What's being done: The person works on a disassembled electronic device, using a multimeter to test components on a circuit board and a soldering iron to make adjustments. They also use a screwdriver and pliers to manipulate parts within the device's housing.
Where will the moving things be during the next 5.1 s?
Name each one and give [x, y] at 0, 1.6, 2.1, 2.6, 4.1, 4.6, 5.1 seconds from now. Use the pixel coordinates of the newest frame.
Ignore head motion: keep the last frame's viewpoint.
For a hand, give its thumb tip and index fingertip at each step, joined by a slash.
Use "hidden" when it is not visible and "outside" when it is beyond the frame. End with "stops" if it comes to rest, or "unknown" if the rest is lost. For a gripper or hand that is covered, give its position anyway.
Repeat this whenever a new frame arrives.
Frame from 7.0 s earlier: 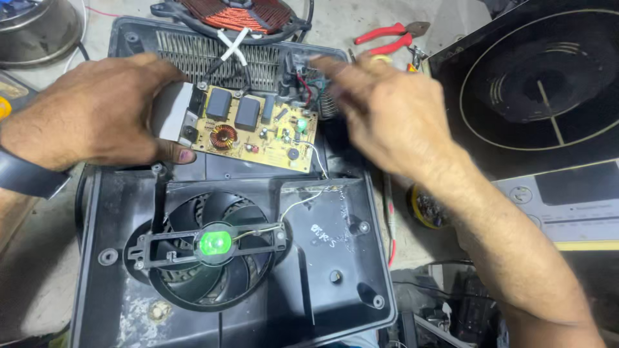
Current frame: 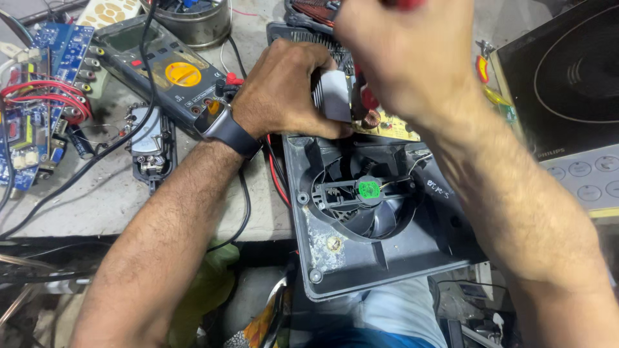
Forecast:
yellow circuit board with heat sink: [372, 112] [367, 107] [361, 103] [362, 103] [357, 104] [357, 105] [350, 104]
red-handled pliers: [372, 85] [363, 169] hidden hidden [447, 57] stops
yellow tester screwdriver: [495, 98] [495, 98] [495, 98] [495, 98] [395, 115] [371, 113] [361, 101]
left hand: [342, 127]/[326, 75] [340, 135]/[327, 74] [322, 120]/[329, 55] [322, 118]/[329, 100] [319, 134]/[326, 77] [319, 134]/[324, 74] [320, 137]/[324, 82]
right hand: [365, 36]/[383, 9] [343, 255]/[370, 255] unknown

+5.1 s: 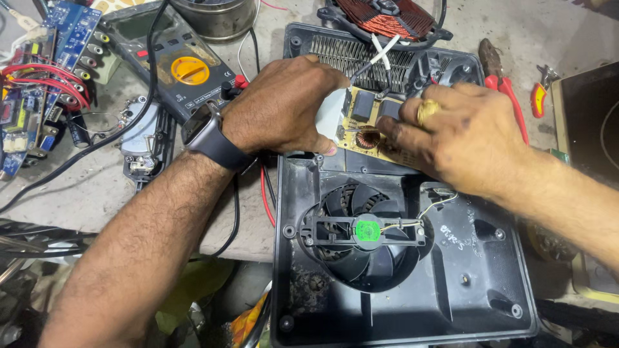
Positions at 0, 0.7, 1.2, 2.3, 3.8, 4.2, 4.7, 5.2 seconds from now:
yellow circuit board with heat sink: [369, 124] [371, 123] [375, 122] [362, 119] [353, 117] [354, 117] [349, 110] [348, 109]
yellow tester screwdriver: [377, 130] [381, 131] [397, 132] [364, 128] hidden hidden hidden hidden
left hand: [330, 155]/[345, 94] [330, 151]/[339, 99] [332, 152]/[337, 96] [331, 155]/[333, 100] [331, 154]/[337, 99] [333, 156]/[335, 101] [332, 151]/[340, 90] [330, 151]/[342, 85]
right hand: [409, 146]/[383, 122] [400, 146]/[400, 132] [404, 146]/[389, 129] [378, 140]/[380, 129] [355, 139]/[365, 125] [354, 140]/[366, 128] [348, 134]/[359, 123] [346, 134]/[357, 122]

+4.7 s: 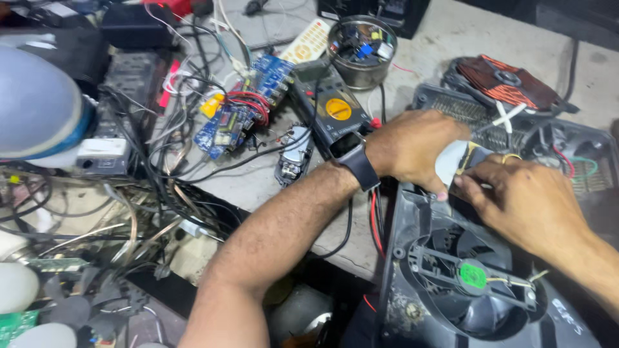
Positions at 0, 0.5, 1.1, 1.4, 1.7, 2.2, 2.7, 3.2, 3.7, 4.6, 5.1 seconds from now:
yellow circuit board with heat sink: [468, 164] [465, 163] [461, 166] [462, 167] [469, 162] [468, 166] [498, 190] [498, 186] [488, 187] [492, 196] [503, 194]
left hand: [442, 198]/[461, 146] [438, 199]/[463, 142] [436, 198]/[465, 135] [436, 199]/[465, 137] [436, 197]/[465, 136] [436, 199]/[464, 142] [440, 207]/[475, 145] [442, 199]/[471, 136] [435, 199]/[471, 141] [435, 202]/[462, 140] [434, 201]/[455, 140]
right hand: [461, 186]/[472, 178] [457, 186]/[469, 177] [456, 194]/[469, 180] [458, 190]/[469, 182] [458, 191]/[471, 182] [474, 184]/[489, 174] unknown

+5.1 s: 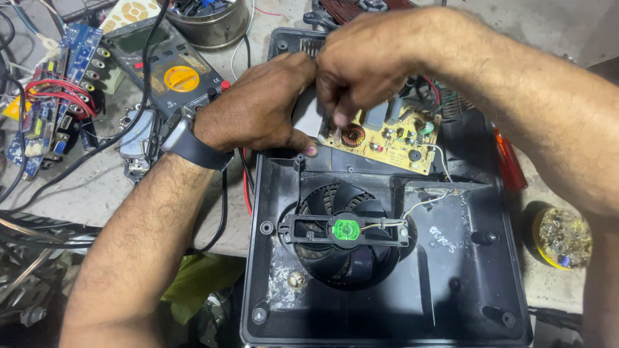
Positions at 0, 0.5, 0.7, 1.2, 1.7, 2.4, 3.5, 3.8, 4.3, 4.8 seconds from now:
yellow circuit board with heat sink: [372, 133] [369, 130] [367, 131] [369, 137] [365, 138] [367, 133] [358, 142] [355, 142] [352, 152] [371, 142]
left hand: [312, 156]/[317, 85] [313, 157]/[326, 31] [311, 155]/[322, 34] [313, 152]/[322, 24] [310, 159]/[323, 32] [315, 163]/[324, 31] [319, 155]/[327, 24] [323, 155]/[326, 26] [328, 155]/[330, 24] [326, 148]/[330, 22]
right hand: [338, 125]/[335, 121] [347, 105]/[349, 93] [342, 109]/[346, 99] [327, 133]/[338, 116] [336, 117]/[344, 99] [338, 132]/[350, 114] [363, 114]/[371, 109] [357, 107]/[369, 100] [353, 121]/[364, 113] [351, 132]/[367, 112]

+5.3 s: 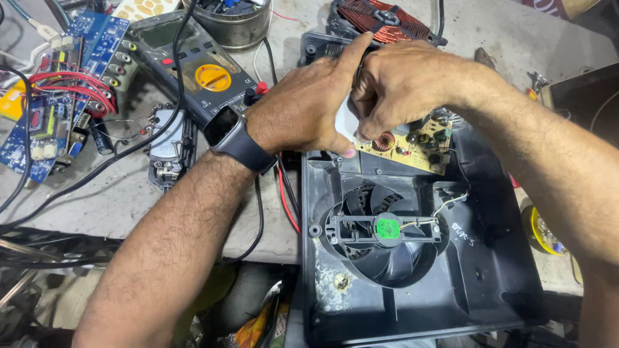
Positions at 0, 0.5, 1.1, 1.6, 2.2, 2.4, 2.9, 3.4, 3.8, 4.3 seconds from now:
yellow circuit board with heat sink: [397, 141] [388, 133] [394, 146] [394, 145] [403, 143] [409, 139] [407, 137] [405, 130] [410, 135] [424, 146]
yellow tester screwdriver: hidden [478, 44] [413, 40] hidden hidden hidden hidden hidden hidden [451, 85]
left hand: [348, 158]/[361, 30] [347, 160]/[366, 59] [336, 132]/[338, 45] [331, 130]/[336, 37] [336, 128]/[337, 38] [345, 129]/[347, 48] [343, 131]/[346, 57] [339, 132]/[337, 28] [333, 149]/[355, 59] [396, 160]/[392, 122]
right hand: [370, 137]/[381, 125] [430, 107]/[394, 97] [389, 106]/[393, 102] [390, 103]/[396, 103] [389, 97]/[390, 95] [381, 100]/[391, 86] [378, 101]/[386, 88] [379, 107]/[367, 99] [395, 109]/[397, 100] [424, 109]/[429, 90]

